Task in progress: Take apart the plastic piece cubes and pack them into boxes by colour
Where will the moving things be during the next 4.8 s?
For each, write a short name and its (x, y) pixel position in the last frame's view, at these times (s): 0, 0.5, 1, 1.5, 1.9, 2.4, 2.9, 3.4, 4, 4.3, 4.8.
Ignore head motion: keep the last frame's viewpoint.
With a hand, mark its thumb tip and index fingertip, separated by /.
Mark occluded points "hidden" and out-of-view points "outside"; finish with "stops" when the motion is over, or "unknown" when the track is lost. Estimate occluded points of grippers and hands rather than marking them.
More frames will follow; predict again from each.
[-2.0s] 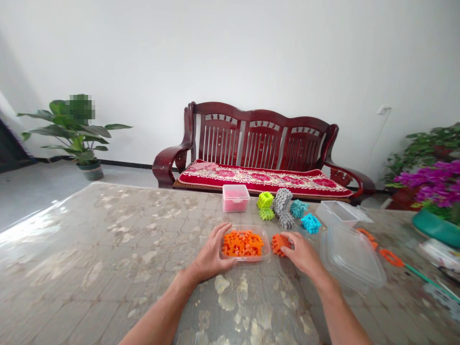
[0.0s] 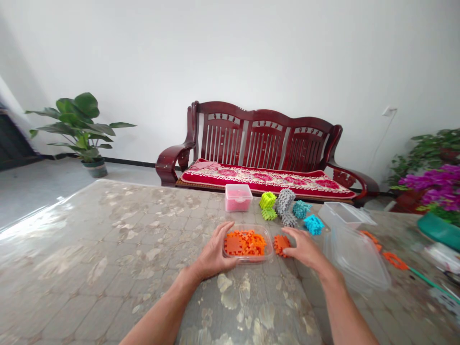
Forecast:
clear plastic box of orange pieces: (247, 245) (247, 244) (247, 245) (246, 244) (241, 247) (237, 246) (236, 246) (237, 245) (237, 245) (238, 245) (247, 244)
solid orange square piece: (282, 245) (281, 270) (280, 269) (281, 242) (243, 236) (242, 235) (241, 235) (239, 234) (242, 232) (240, 233) (245, 233)
left hand: (236, 257)/(234, 223) (237, 257)/(234, 223) (235, 257)/(235, 224) (240, 257)/(234, 224) (241, 258)/(235, 225) (241, 258)/(235, 225) (237, 258)/(236, 235) (240, 258)/(236, 246) (237, 259)/(240, 238) (242, 259)/(241, 237) (237, 258)/(236, 226)
right hand: (288, 249)/(281, 230) (285, 239)/(279, 223) (289, 280)/(275, 263) (285, 250)/(277, 230) (255, 239)/(245, 234) (245, 239)/(242, 239) (245, 239)/(243, 237) (247, 238)/(244, 236) (247, 245)/(242, 248) (251, 241)/(243, 238) (289, 241)/(283, 226)

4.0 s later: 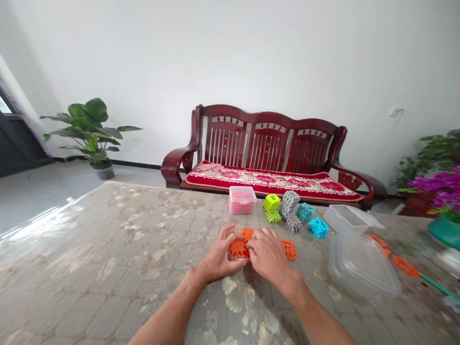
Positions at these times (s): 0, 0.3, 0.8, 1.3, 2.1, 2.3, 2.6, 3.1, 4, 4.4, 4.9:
clear plastic box of orange pieces: (242, 247) (243, 248) (251, 246) (251, 246) (250, 247) (250, 246) (252, 246) (252, 246) (249, 247) (248, 247) (251, 246)
orange lattice square piece: hidden hidden (287, 250) (287, 247) (287, 249) (287, 250) (287, 251) (288, 247) (253, 247) stops
left hand: (242, 261)/(245, 240) (247, 262)/(246, 239) (241, 260)/(241, 228) stops
right hand: (252, 247)/(247, 251) (255, 243)/(247, 240) (294, 244)/(288, 229) (293, 250)/(286, 231) (268, 240)/(258, 239) (266, 241)/(257, 242) (283, 233)/(275, 230) (291, 255)/(284, 241) (260, 252)/(250, 239) (258, 250)/(246, 245) (292, 252)/(286, 236)

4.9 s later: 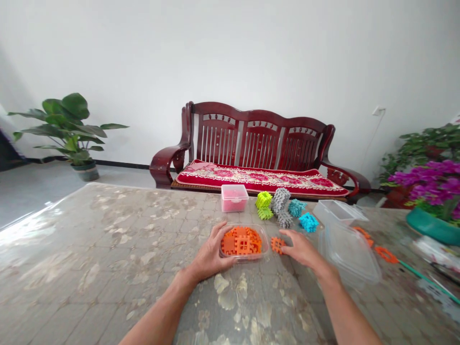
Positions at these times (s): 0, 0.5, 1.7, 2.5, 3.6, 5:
clear plastic box of orange pieces: (243, 243) (243, 244) (233, 244) (245, 242) (243, 242) (242, 241)
orange lattice square piece: (277, 245) (279, 237) (230, 237) (240, 241) stops
left hand: (233, 258)/(233, 227) (232, 258)/(230, 222) (238, 257)/(229, 222) (233, 255)/(240, 237) (240, 255)/(227, 219) (236, 252)/(225, 219)
right hand: (283, 247)/(277, 232) (277, 240)/(278, 224) (242, 239)/(234, 241) (309, 245)/(302, 241) (337, 261)/(333, 250) (356, 265)/(352, 255)

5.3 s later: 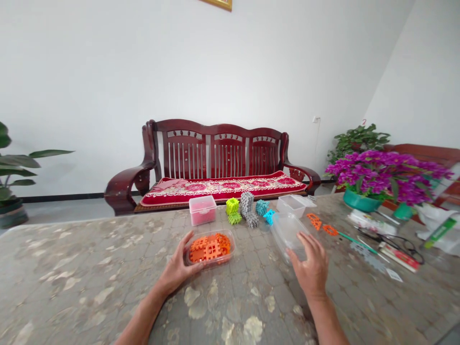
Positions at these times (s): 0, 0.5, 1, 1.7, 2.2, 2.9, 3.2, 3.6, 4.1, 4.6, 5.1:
clear plastic lid: (290, 234) (291, 236) (292, 235) (292, 235) (292, 235) (289, 234) (290, 233) (291, 231) (256, 244) stops
clear plastic lid: hidden hidden hidden hidden hidden hidden hidden (296, 250) (258, 258) (259, 252) (259, 253)
left hand: (204, 261)/(192, 232) (205, 258)/(193, 233) (205, 257)/(192, 234) (204, 263)/(193, 240) (204, 265)/(200, 251) (189, 257)/(185, 250) (191, 259)/(187, 250) (185, 260)/(182, 244) (232, 287)/(247, 261) (236, 295)/(251, 259) (232, 285)/(242, 261)
right hand: (290, 248)/(297, 235) (311, 244)/(310, 237) (316, 246)/(311, 236) (299, 251)/(299, 236) (301, 247)/(299, 238) (290, 250)/(291, 239) (293, 242)/(293, 237) (301, 248)/(299, 242) (265, 257)/(262, 254) (259, 260)/(254, 261) (270, 253)/(271, 241)

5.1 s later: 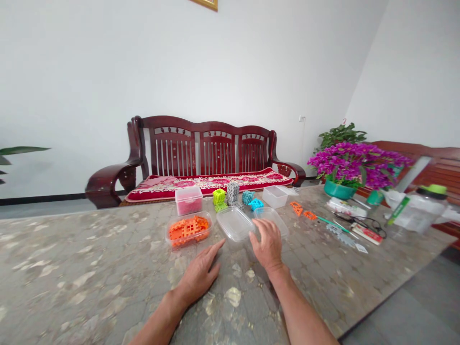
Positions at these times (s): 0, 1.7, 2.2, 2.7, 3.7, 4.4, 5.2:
clear plastic box of orange pieces: (189, 231) (192, 231) (187, 233) (186, 233) (185, 247) (188, 249) (190, 246)
clear plastic lid: (236, 223) (234, 223) (246, 226) (255, 222) (187, 239) stops
left hand: (214, 264)/(224, 242) (169, 234)/(167, 228) (166, 236)/(162, 230) (165, 236)/(161, 229) (165, 239)/(169, 225) (174, 237)/(185, 224) (180, 236)/(183, 226)
right hand: (251, 233)/(251, 222) (247, 229)/(247, 223) (263, 228)/(261, 221) (269, 225)/(269, 220) (207, 224)/(199, 223) (203, 225)/(194, 225) (205, 223)/(201, 219)

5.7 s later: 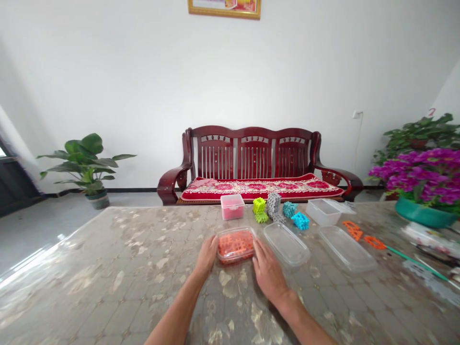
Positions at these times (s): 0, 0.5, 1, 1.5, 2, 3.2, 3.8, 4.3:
clear plastic box of orange pieces: (236, 248) (238, 245) (237, 241) (236, 242) (220, 234) (205, 212) stops
clear plastic lid: (236, 241) (238, 239) (236, 235) (236, 236) (220, 229) (205, 207) stops
clear plastic lid: (287, 244) (287, 244) (287, 244) (286, 241) (281, 240) (278, 239) (253, 245) (252, 243)
left hand: (219, 234)/(222, 237) (224, 235)/(225, 230) (222, 233)/(226, 232) (225, 236)/(227, 236) (231, 241)/(234, 232) (210, 222)/(212, 212) (239, 242)/(238, 228) (234, 239)/(237, 226)
right hand: (258, 257)/(251, 238) (258, 262)/(254, 238) (267, 260)/(255, 242) (303, 243)/(305, 234) (297, 242)/(296, 237) (292, 244)/(290, 238) (270, 252)/(266, 239) (257, 262)/(249, 256)

